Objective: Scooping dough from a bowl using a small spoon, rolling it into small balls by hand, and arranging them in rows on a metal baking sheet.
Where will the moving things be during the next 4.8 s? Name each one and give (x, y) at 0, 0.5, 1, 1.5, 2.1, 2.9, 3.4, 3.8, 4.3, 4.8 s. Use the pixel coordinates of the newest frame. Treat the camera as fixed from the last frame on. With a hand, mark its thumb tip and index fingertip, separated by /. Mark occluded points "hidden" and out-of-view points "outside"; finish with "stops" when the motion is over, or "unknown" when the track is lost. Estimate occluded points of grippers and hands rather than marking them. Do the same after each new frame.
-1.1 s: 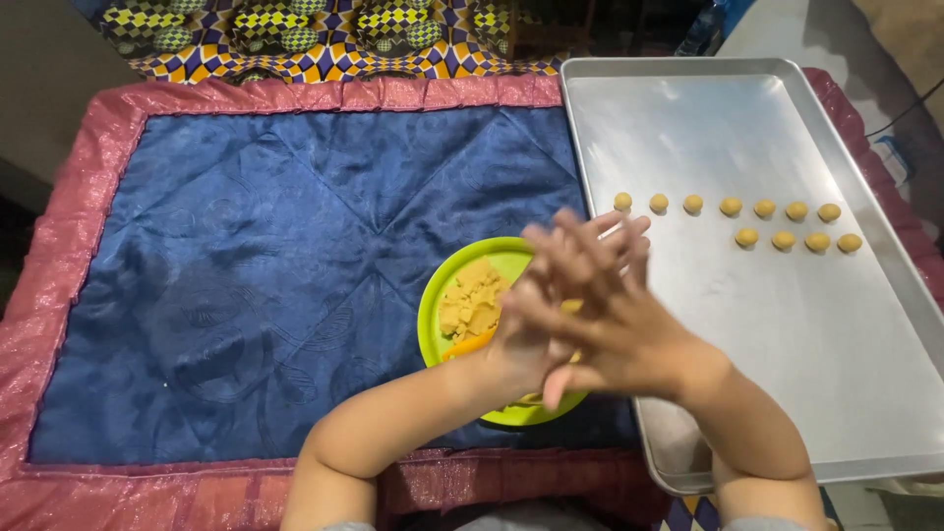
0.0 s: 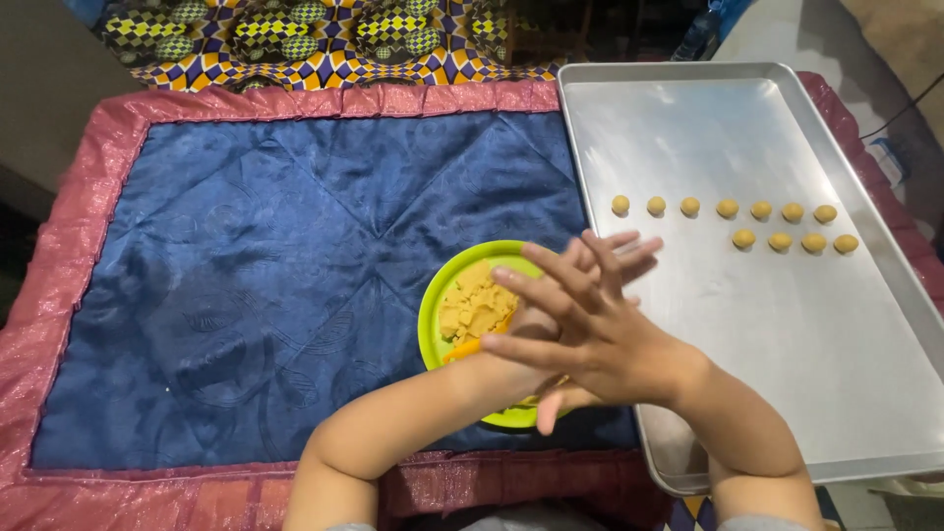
small yellow dough ball: hidden hidden (543, 269) (604, 271) (606, 286) (591, 289) (588, 293) (589, 295) (590, 298) (600, 296)
left hand: (594, 272)/(634, 231) (528, 254)/(494, 244) (535, 209)/(584, 199) (597, 289)/(634, 208) (612, 301)/(628, 225) (609, 301)/(624, 239) (611, 312)/(627, 246) (605, 310)/(630, 255) (609, 315)/(630, 257) (610, 312)/(635, 262)
right hand: (561, 374)/(527, 265) (553, 392)/(508, 287) (559, 287)/(545, 253) (595, 271)/(601, 249) (590, 291)/(604, 264) (609, 286)/(592, 293) (606, 296)/(596, 298) (590, 298)/(600, 295) (597, 295)/(595, 311) (583, 306)/(610, 306)

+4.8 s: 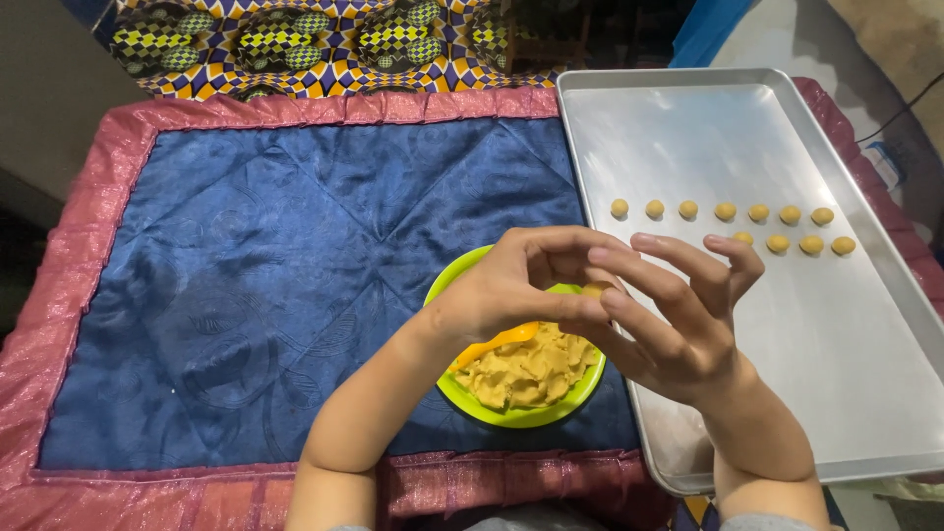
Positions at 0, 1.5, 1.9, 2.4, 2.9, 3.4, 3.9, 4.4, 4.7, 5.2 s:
small yellow dough ball: (597, 294) hidden (604, 300) (601, 295) (603, 305) (600, 306) (592, 296) (595, 304) (599, 309) (600, 323)
left hand: (606, 308)/(631, 260) (606, 310)/(640, 256) (607, 310)/(638, 252) (609, 318)/(631, 253) (601, 324)/(631, 269) (601, 314)/(635, 261) (601, 316)/(632, 252) (603, 322)/(633, 263) (603, 333)/(631, 271) (599, 327)/(635, 276)
right hand: (581, 304)/(607, 302) (593, 303)/(596, 312) (601, 300)/(597, 309) (607, 296)/(604, 307) (598, 310)/(602, 320) (588, 305)/(595, 314) (593, 298)/(591, 310) (588, 308)/(593, 318) (588, 319)/(610, 322) (586, 322)/(606, 338)

